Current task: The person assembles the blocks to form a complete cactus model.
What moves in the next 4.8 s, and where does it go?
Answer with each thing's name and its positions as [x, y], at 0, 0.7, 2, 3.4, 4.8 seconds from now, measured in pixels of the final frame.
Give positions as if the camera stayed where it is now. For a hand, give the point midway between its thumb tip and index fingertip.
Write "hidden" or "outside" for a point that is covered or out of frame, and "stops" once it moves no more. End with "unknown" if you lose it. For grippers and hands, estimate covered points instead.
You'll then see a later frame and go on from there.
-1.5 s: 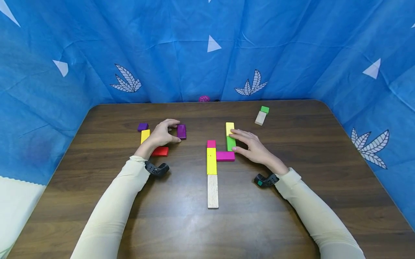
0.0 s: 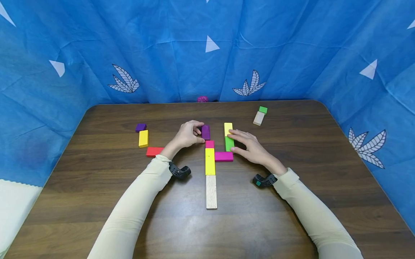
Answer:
left hand: [204, 132] [204, 133] [208, 143] [211, 172] unknown

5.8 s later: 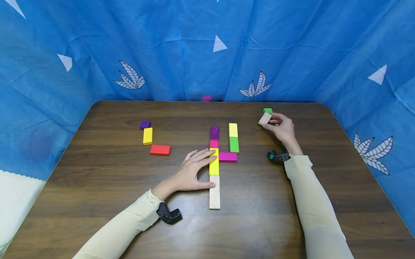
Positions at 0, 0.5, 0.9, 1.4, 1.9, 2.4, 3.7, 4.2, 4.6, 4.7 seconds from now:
short plain wooden block: [265, 119] [254, 113] [231, 109] [218, 117] [217, 121] stops
right hand: [269, 119] [258, 112] [234, 109] [221, 116] [219, 119] [218, 120] [221, 117] [233, 111] [253, 102] [262, 100]

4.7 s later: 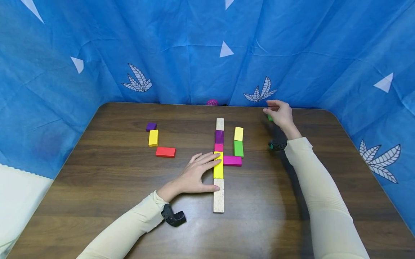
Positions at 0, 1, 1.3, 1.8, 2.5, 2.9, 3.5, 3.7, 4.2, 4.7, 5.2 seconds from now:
small green block: [270, 117] [272, 116] [272, 116] [272, 115] [251, 105] [232, 105] [222, 113] stops
right hand: [267, 105] [275, 115] [275, 116] [275, 116] [254, 103] [234, 103] [224, 111] [223, 112] [222, 113] [227, 108] [245, 114]

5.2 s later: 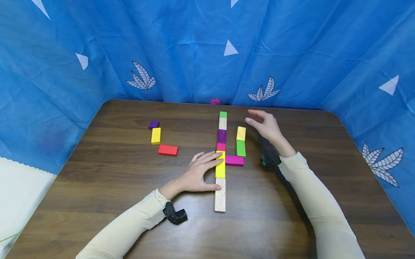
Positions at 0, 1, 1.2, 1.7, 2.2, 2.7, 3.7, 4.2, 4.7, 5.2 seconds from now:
red rectangular block: [168, 150] [168, 150] [168, 150] [168, 150] [168, 150] [168, 150] [168, 150] [170, 146] [185, 134] [204, 133]
right hand: [248, 114] [242, 145] [241, 147] unknown

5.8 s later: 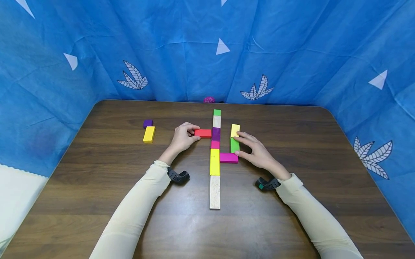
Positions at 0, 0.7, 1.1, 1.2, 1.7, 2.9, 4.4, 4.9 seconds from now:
golden yellow rectangular block: [149, 134] [149, 134] [149, 134] [149, 134] [149, 134] [152, 135] [156, 135] [171, 123]
left hand: [199, 133] [200, 132] [197, 131] [194, 131] [147, 127] [148, 134] [151, 136] [165, 123]

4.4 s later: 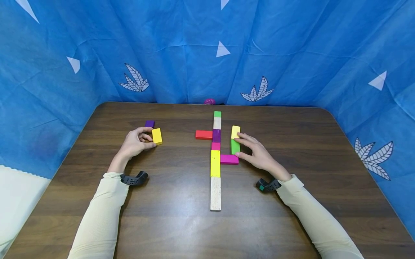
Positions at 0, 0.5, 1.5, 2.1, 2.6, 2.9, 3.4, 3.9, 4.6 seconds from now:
golden yellow rectangular block: [157, 136] [171, 124] [195, 122] [198, 124] stops
left hand: [151, 137] [165, 124] [191, 122] [192, 124] [194, 124] [194, 124] [195, 124] [193, 123] [146, 117]

